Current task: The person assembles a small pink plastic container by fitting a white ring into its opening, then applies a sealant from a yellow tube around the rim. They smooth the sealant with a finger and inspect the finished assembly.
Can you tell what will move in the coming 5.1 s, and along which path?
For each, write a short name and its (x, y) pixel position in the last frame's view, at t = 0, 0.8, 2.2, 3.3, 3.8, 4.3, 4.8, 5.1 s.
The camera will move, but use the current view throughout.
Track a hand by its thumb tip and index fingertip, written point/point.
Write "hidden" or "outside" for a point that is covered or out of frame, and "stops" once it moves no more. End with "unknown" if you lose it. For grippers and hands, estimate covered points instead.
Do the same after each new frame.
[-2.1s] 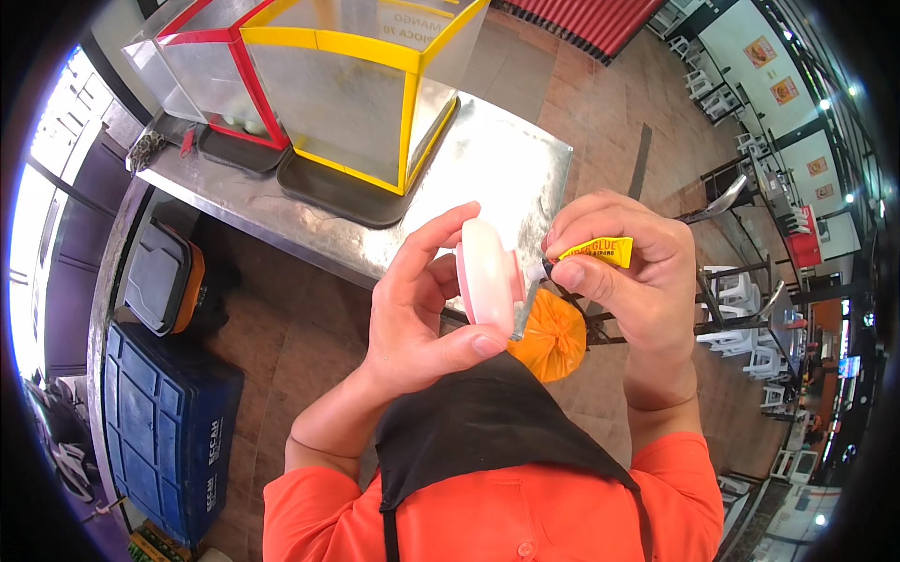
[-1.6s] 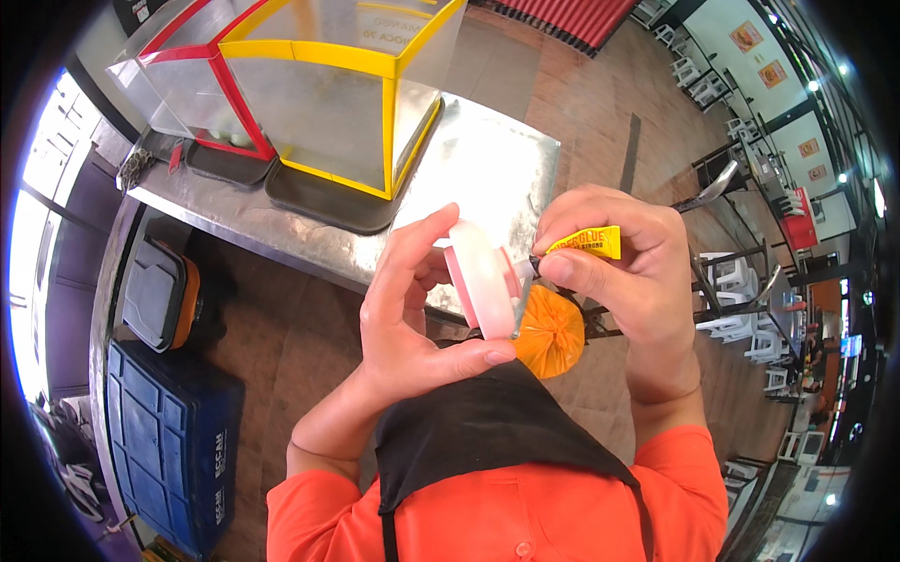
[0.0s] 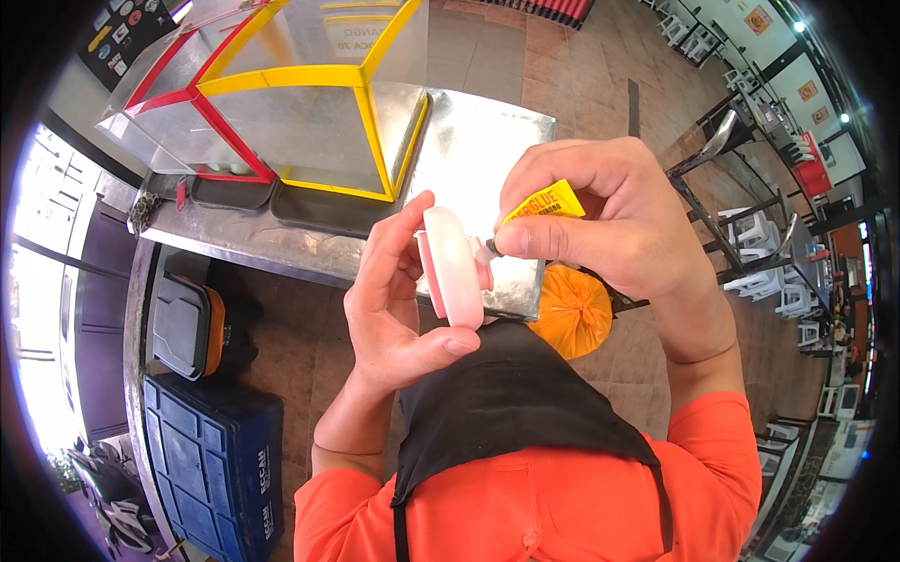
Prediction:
round pink plastic container part: (453, 268) (452, 283) (434, 278) (460, 294) (459, 296) (442, 289) (424, 258) (429, 245)
yellow glue tube: (539, 209) (534, 214) (558, 239) (555, 247) (542, 242) (542, 196) stops
left hand: (481, 345)/(417, 194) (471, 358)/(429, 205) (498, 343)/(371, 223) (518, 302)/(410, 292) (518, 305)/(412, 288) (484, 373)/(389, 219) (451, 305)/(363, 196) (484, 300)/(347, 189)
right hand: (510, 250)/(515, 232) (502, 256)/(504, 240) (524, 267)/(524, 248) (531, 282)/(533, 266) (522, 277)/(524, 259) (511, 232)/(506, 222) (509, 224)/(501, 214) (515, 224)/(505, 210)

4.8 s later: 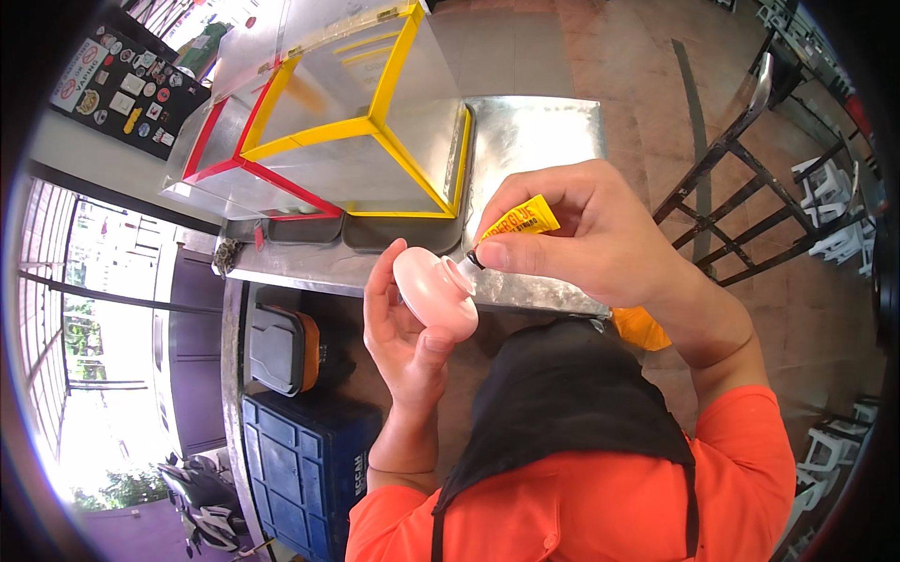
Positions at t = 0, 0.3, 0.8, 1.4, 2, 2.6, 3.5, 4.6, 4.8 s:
round pink plastic container part: (435, 294) (433, 284) (462, 274) (455, 264) (464, 254) (494, 241) (503, 241) (509, 232) (509, 226)
yellow glue tube: (515, 225) (524, 223) (552, 220) (578, 215) (587, 211) (600, 212) (607, 214) (599, 204) (599, 202)
left hand: (441, 340)/(387, 241) (467, 335)/(367, 241) (463, 300)/(405, 223) (519, 305)/(389, 219) (532, 294)/(389, 207) (562, 270)/(388, 193) (540, 259)/(413, 183) (562, 232)/(406, 176) (565, 240)/(422, 175)
right hand: (488, 261)/(486, 250) (501, 256)/(495, 242) (532, 254)/(518, 240) (562, 243)/(550, 230) (579, 236)/(560, 222) (597, 235)/(579, 219) (609, 238)/(588, 221) (600, 223)/(579, 207) (599, 219)/(579, 206)

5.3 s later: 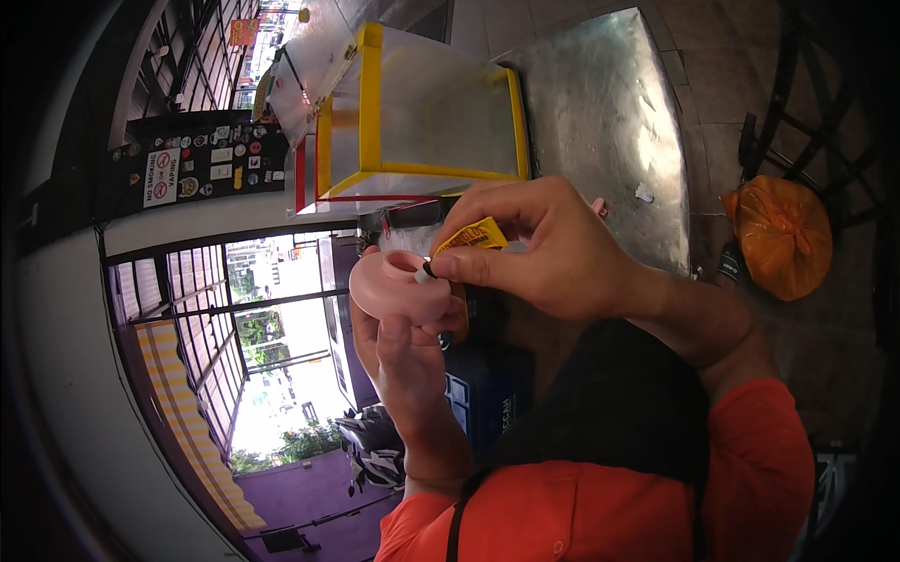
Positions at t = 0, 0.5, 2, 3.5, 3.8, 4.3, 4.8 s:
round pink plastic container part: (399, 288) (399, 294) (372, 298) (402, 283) (404, 281) (405, 283) (410, 290)
yellow glue tube: (470, 239) (470, 241) (373, 251) (365, 271) (368, 267) (369, 271) (374, 278)
left hand: (390, 315)/(377, 257) (361, 330)/(386, 259) (370, 359)/(354, 253) (431, 329)/(386, 259) (427, 329)/(392, 255) (426, 332)/(395, 255) (429, 339)/(400, 261)
right hand: (448, 274)/(439, 259) (446, 276)/(437, 260) (366, 288)/(367, 268) (373, 285)/(371, 269) (379, 279)/(374, 264) (382, 281)/(375, 266) (387, 289)/(378, 272)

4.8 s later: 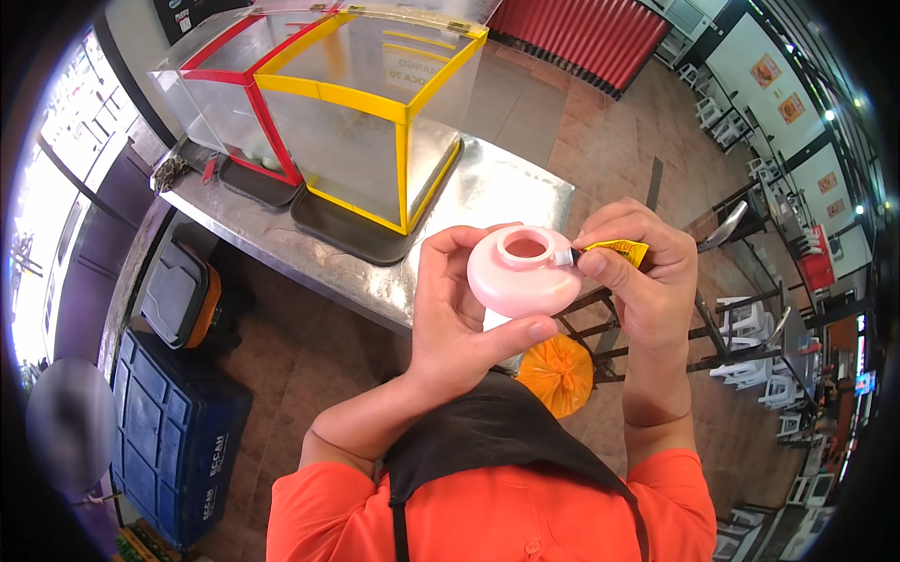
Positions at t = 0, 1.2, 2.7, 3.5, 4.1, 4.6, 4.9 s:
round pink plastic container part: (525, 271) (526, 285) (521, 290) (449, 282) (497, 332) (503, 345) (512, 357)
yellow glue tube: (613, 251) (614, 264) (612, 257) (641, 268) (671, 266) (665, 277) (672, 282)
left hand: (553, 327)/(486, 233) (546, 345)/(490, 238) (530, 350)/(487, 238) (358, 291)/(460, 220) (371, 334)/(513, 255) (391, 356)/(514, 292) (422, 386)/(515, 299)
right hand: (580, 262)/(582, 243) (582, 276)/(584, 261) (584, 265)/(582, 249) (617, 278)/(614, 258) (649, 274)/(643, 257) (641, 287)/(637, 266) (658, 292)/(641, 271)

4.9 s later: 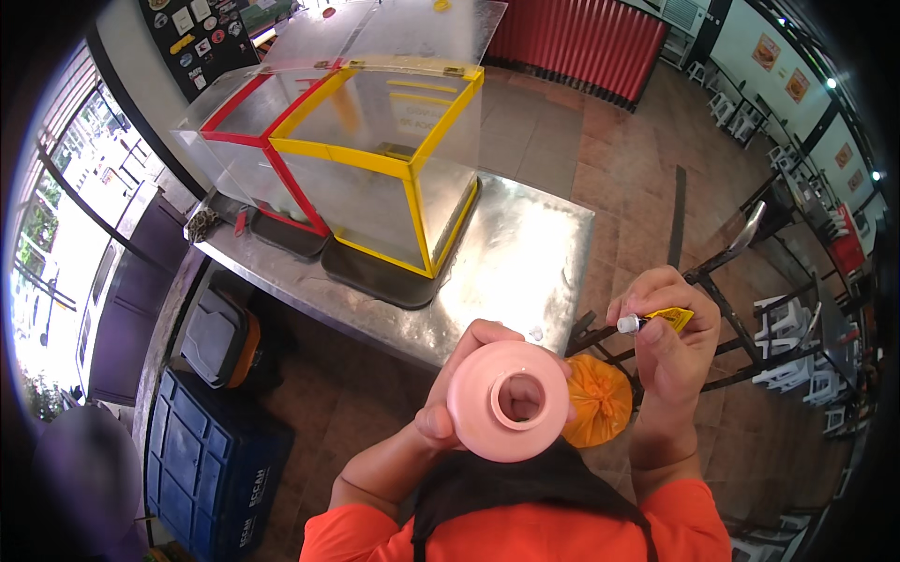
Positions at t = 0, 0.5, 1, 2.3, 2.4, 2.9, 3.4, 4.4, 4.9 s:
round pink plastic container part: (508, 400) (524, 400) (509, 385) (469, 389) (469, 390) (467, 385) (445, 361) (465, 371) (455, 368)
yellow glue tube: (665, 318) (672, 323) (640, 400) (574, 436) (576, 438) (605, 411) (584, 382) (583, 346) (570, 375)
left hand: (420, 429)/(517, 344) (487, 467)/(499, 339) (539, 449)/(443, 359) (529, 409)/(404, 407) (528, 405)/(402, 403) (524, 401)/(411, 428) (388, 402)/(446, 299) (415, 440)/(440, 286) (362, 429)/(441, 285)
right hand: (649, 330)/(634, 308) (650, 337)/(645, 316) (596, 418)/(608, 391) (531, 440)/(539, 419) (531, 437)/(539, 415) (549, 421)/(566, 390) (536, 394)/(548, 366) (548, 366)/(549, 346) (529, 399)/(536, 377)

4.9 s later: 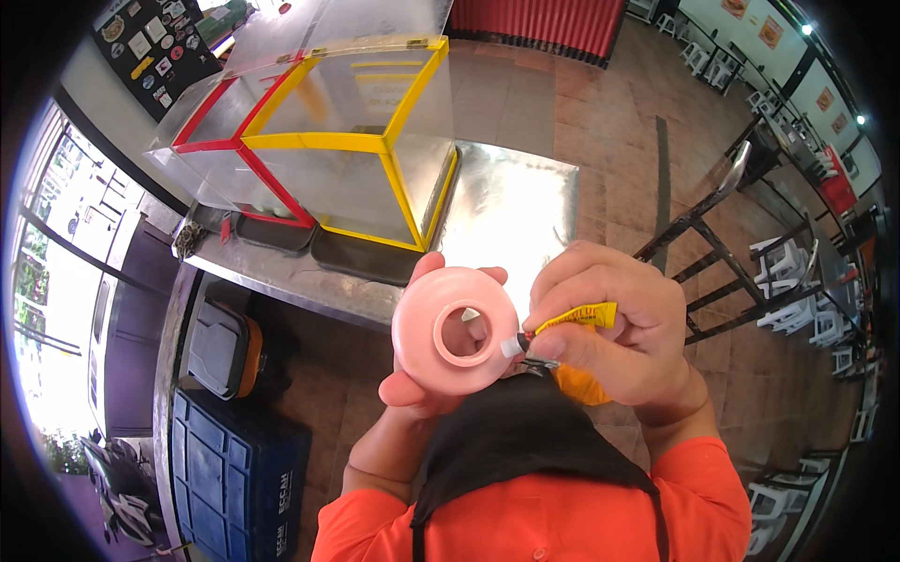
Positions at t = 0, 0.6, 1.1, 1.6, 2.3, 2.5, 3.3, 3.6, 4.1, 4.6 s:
round pink plastic container part: (454, 330) (451, 318) (465, 289) (460, 305) (472, 312) (474, 333) (469, 334) (463, 338) (463, 343) (460, 349)
yellow glue tube: (574, 319) (581, 309) (594, 273) (599, 280) (561, 273) (527, 280) (502, 287) (498, 292) (497, 301) (491, 308)
left hand: (367, 407)/(430, 250) (329, 368)/(438, 239) (356, 296)/(460, 245) (356, 282)/(478, 256) (394, 290)/(498, 281) (374, 338)/(485, 298) (401, 351)/(484, 313) (396, 353)/(478, 313) (402, 360)/(477, 321) (396, 366)/(480, 325)
right hand: (535, 349)/(538, 324) (542, 334)/(542, 309) (553, 299)/(557, 272) (555, 302)/(554, 276) (531, 296)/(531, 276) (502, 306)/(502, 288) (483, 309)/(481, 292) (481, 313)/(475, 293) (480, 321)/(474, 302) (475, 331)/(470, 310)

